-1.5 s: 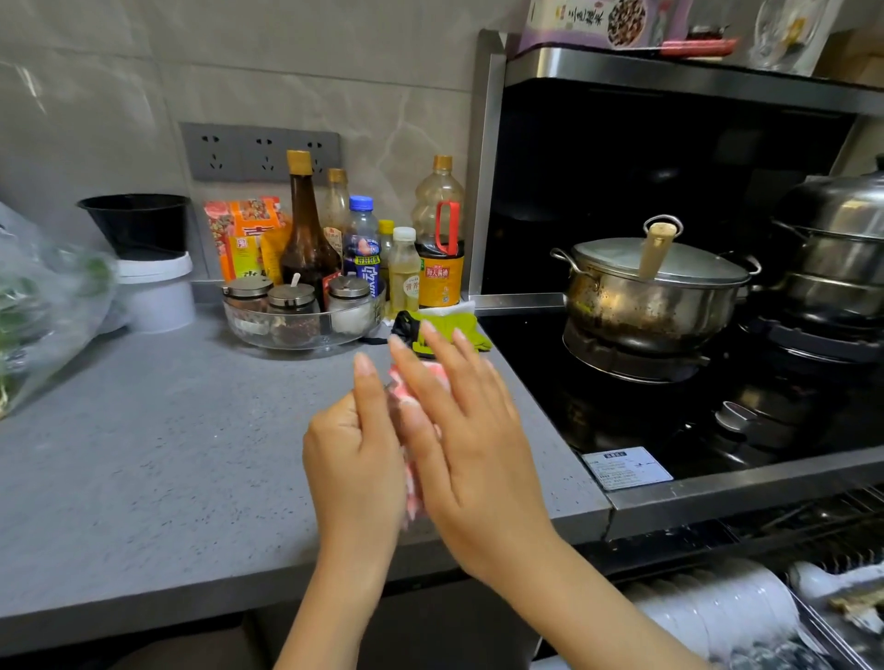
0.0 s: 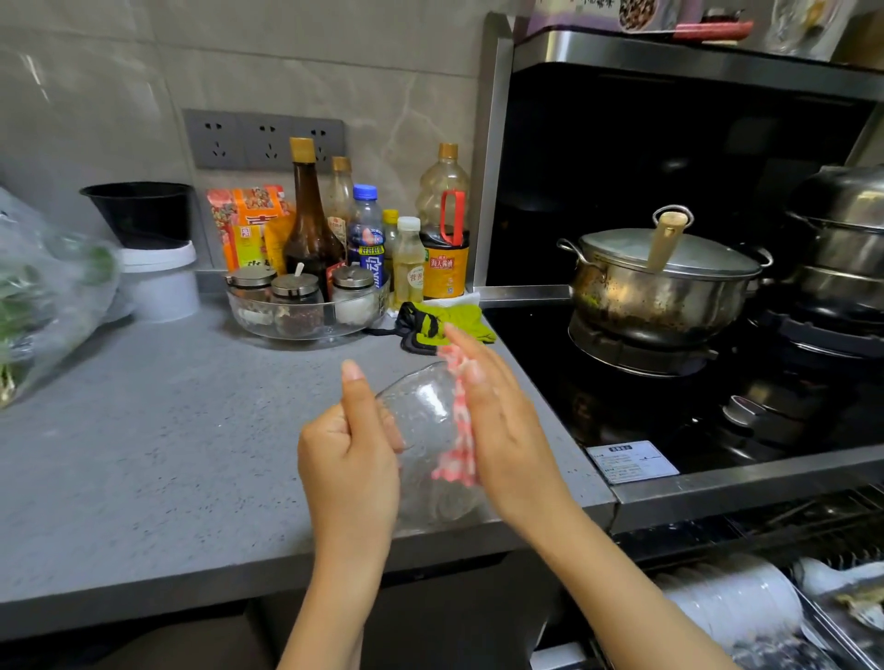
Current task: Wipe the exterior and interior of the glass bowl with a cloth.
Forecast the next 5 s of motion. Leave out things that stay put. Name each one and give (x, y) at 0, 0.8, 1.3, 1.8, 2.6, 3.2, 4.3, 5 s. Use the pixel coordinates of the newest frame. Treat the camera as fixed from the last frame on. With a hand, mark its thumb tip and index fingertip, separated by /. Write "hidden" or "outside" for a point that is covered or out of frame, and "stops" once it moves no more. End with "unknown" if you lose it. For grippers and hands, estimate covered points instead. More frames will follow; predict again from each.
clear glass bowl: (432, 449) (434, 456) (455, 472) (439, 440) (445, 442) (442, 417) (426, 429) (435, 422)
pink and white striped cloth: (459, 421) (499, 431) (503, 439) (494, 417) (522, 443) (500, 478) (433, 497) (408, 488)
left hand: (355, 362)/(399, 454) (351, 365)/(375, 462) (417, 363)/(399, 463) (358, 368)/(390, 467) (365, 346)/(393, 433) (437, 402)/(397, 332) (364, 395)/(393, 355) (375, 401)/(404, 356)
right hand: (464, 361)/(436, 315) (491, 345)/(509, 434) (499, 355)/(480, 441) (497, 366)/(474, 319) (513, 337)/(534, 430) (491, 396)/(491, 467) (448, 506)/(427, 458) (419, 497)/(397, 461)

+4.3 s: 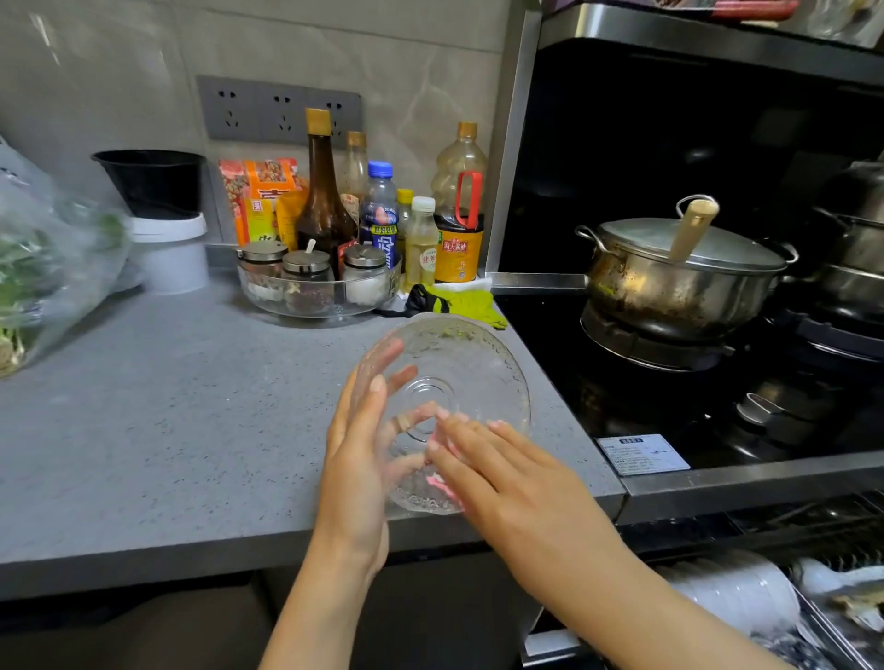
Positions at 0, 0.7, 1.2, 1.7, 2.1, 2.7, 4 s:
clear glass bowl: (442, 412) (451, 405) (453, 416) (449, 404) (452, 406) (455, 375) (444, 454)
pink and white striped cloth: (443, 481) (419, 470) (450, 479) (452, 460) (450, 463) (432, 442) (483, 470)
left hand: (380, 373)/(410, 334) (391, 380)/(421, 335) (398, 375)/(427, 336) (401, 356)/(418, 319) (392, 359)/(420, 323) (425, 378)/(423, 327) (406, 381)/(443, 365)
right hand: (458, 490)/(438, 441) (430, 480)/(408, 442) (455, 456)/(434, 447) (466, 448)/(446, 432) (456, 452)/(437, 435) (442, 439)/(414, 423) (476, 448)/(447, 412)

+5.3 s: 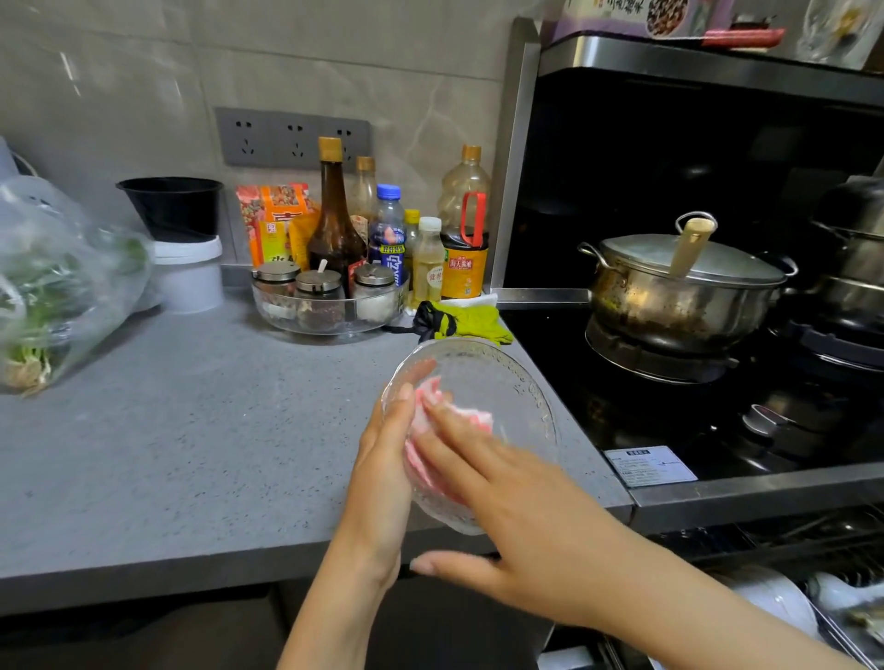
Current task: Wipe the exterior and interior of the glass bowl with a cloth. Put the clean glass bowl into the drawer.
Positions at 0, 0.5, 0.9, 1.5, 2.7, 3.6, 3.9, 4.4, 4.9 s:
clear glass bowl: (470, 431) (467, 432) (456, 421) (470, 404) (410, 409) (434, 389) (423, 380) (399, 404) (576, 444)
pink and white striped cloth: (439, 435) (440, 436) (428, 452) (520, 411) (443, 380) (443, 367) (451, 373) (514, 420) hidden
left hand: (415, 389)/(453, 358) (410, 392)/(446, 362) (391, 382)/(427, 355) (382, 372)/(427, 368) (397, 393)/(382, 399) (421, 376)/(407, 384) (409, 363)/(389, 370) (381, 386)/(367, 387) (542, 431)/(527, 425)
right hand: (404, 556)/(412, 413) (437, 531)/(419, 417) (447, 499)/(433, 491) (501, 366)/(481, 367) (454, 413)/(433, 390) (463, 396)/(439, 363) (474, 399)/(448, 373) (521, 449)/(501, 431) (646, 437)/(605, 415)

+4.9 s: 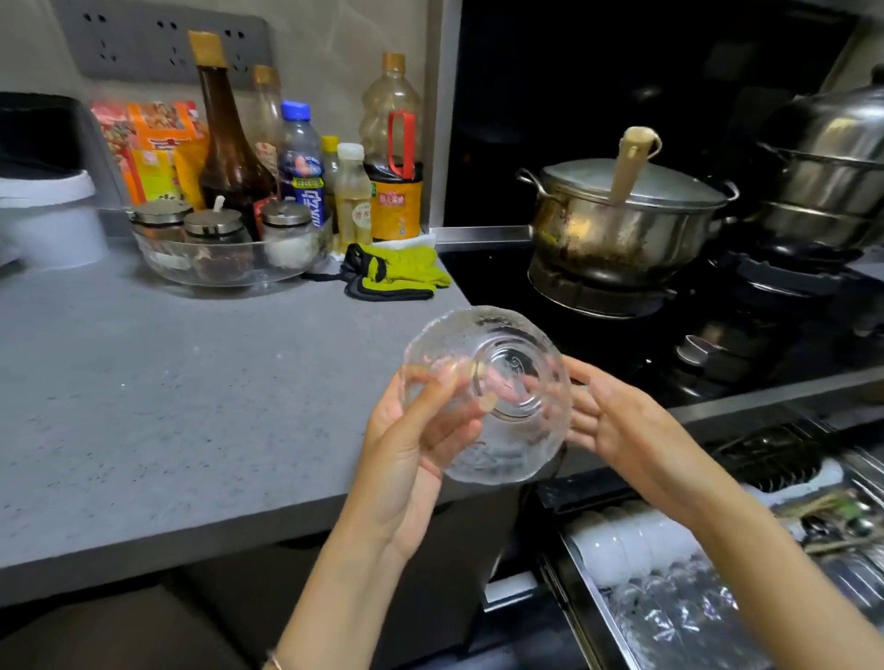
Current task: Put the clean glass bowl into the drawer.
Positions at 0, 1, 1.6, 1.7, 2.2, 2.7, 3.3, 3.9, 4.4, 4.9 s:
clear glass bowl: (486, 395) (869, 518) (809, 559) (804, 561) (808, 570) (809, 575) (834, 591) stops
steel dish rack drawer: (725, 560) (725, 560) (725, 560) (725, 560) (725, 560) (725, 560) (725, 560) outside outside (849, 615)
left hand: (454, 382)/(440, 376) (756, 585)/(714, 518) (741, 592)/(695, 533) (738, 591)/(695, 535) (746, 587)/(698, 537) (745, 588)/(697, 538) (763, 582)/(720, 527) (707, 521)/(667, 436) (694, 513)/(641, 423) (682, 509)/(641, 420)
right hand: (573, 380)/(535, 358) (857, 528)/(839, 504) (781, 557)/(758, 547) (774, 559)/(752, 551) (766, 574)/(762, 575) (764, 569)/(760, 571) (814, 523)/(810, 511) outside outside/(853, 663) (670, 623)/(777, 577)

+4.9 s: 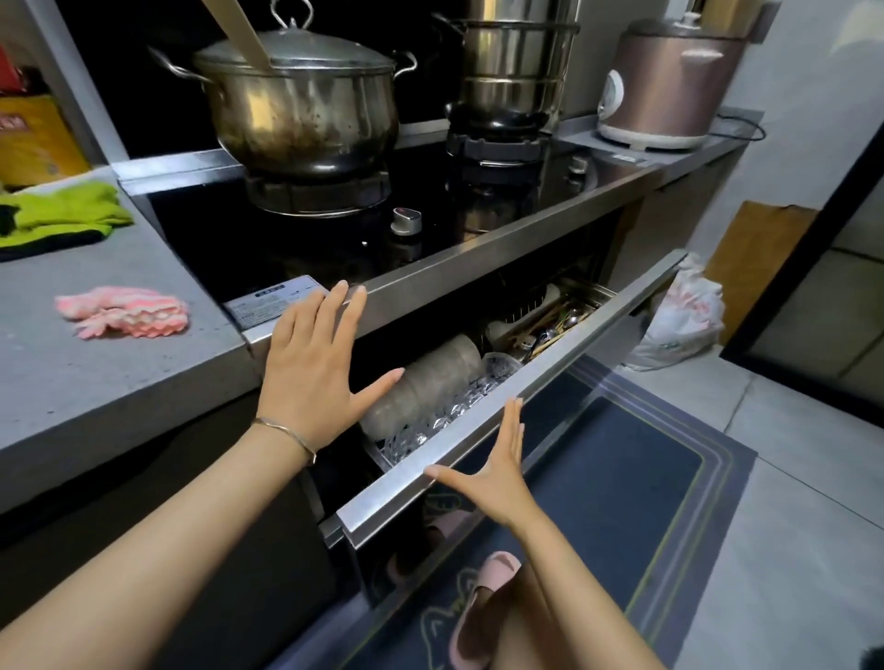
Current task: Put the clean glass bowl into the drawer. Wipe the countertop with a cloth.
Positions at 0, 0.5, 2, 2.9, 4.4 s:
pink and white striped cloth: (124, 312) (124, 312) (124, 312) (72, 233) outside
steel dish rack drawer: (490, 387) (481, 371) (447, 355) stops
left hand: (395, 364)/(348, 297) (392, 360)/(349, 294) (121, 303)/(126, 282) (68, 231)/(69, 204) outside
right hand: (423, 468)/(508, 393) (404, 407)/(465, 395) (238, 298)/(242, 240) (40, 170)/(52, 198) outside

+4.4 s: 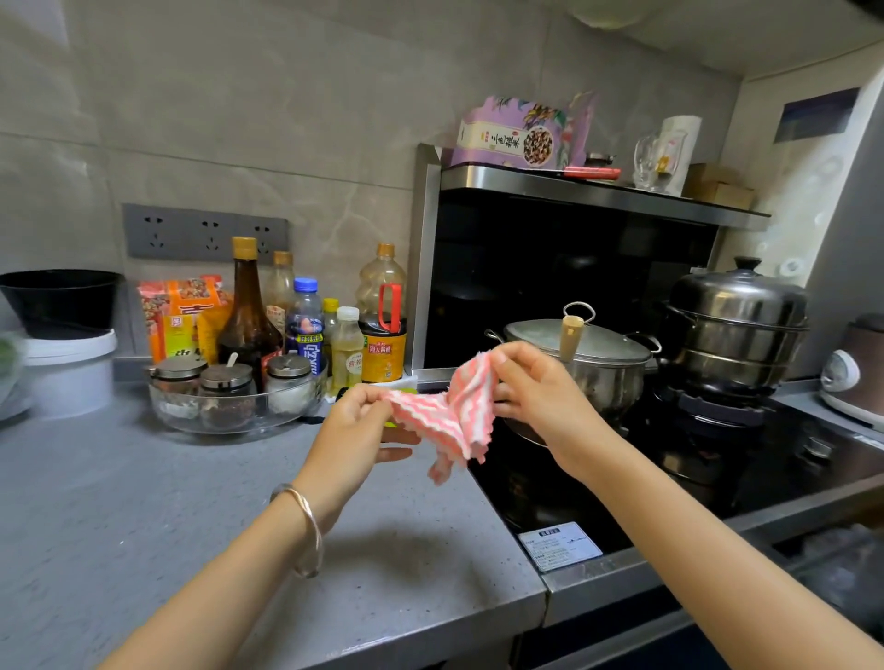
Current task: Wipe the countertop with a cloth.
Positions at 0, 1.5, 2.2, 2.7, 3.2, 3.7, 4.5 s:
pink and white striped cloth: (450, 414) (454, 456) (473, 548) (469, 536) (468, 533) (465, 517) (455, 509)
left hand: (389, 400)/(404, 404) (457, 374)/(469, 369) (442, 548)/(432, 550) (440, 497)/(437, 486) (449, 557)/(451, 547) (432, 491)/(436, 498) (452, 521)/(441, 510)
right hand: (492, 353)/(477, 364) (489, 404)/(465, 410) (502, 547)/(495, 559) (488, 505)/(495, 491) (496, 567)/(485, 550) (490, 498)/(490, 513) (457, 504)/(465, 493)

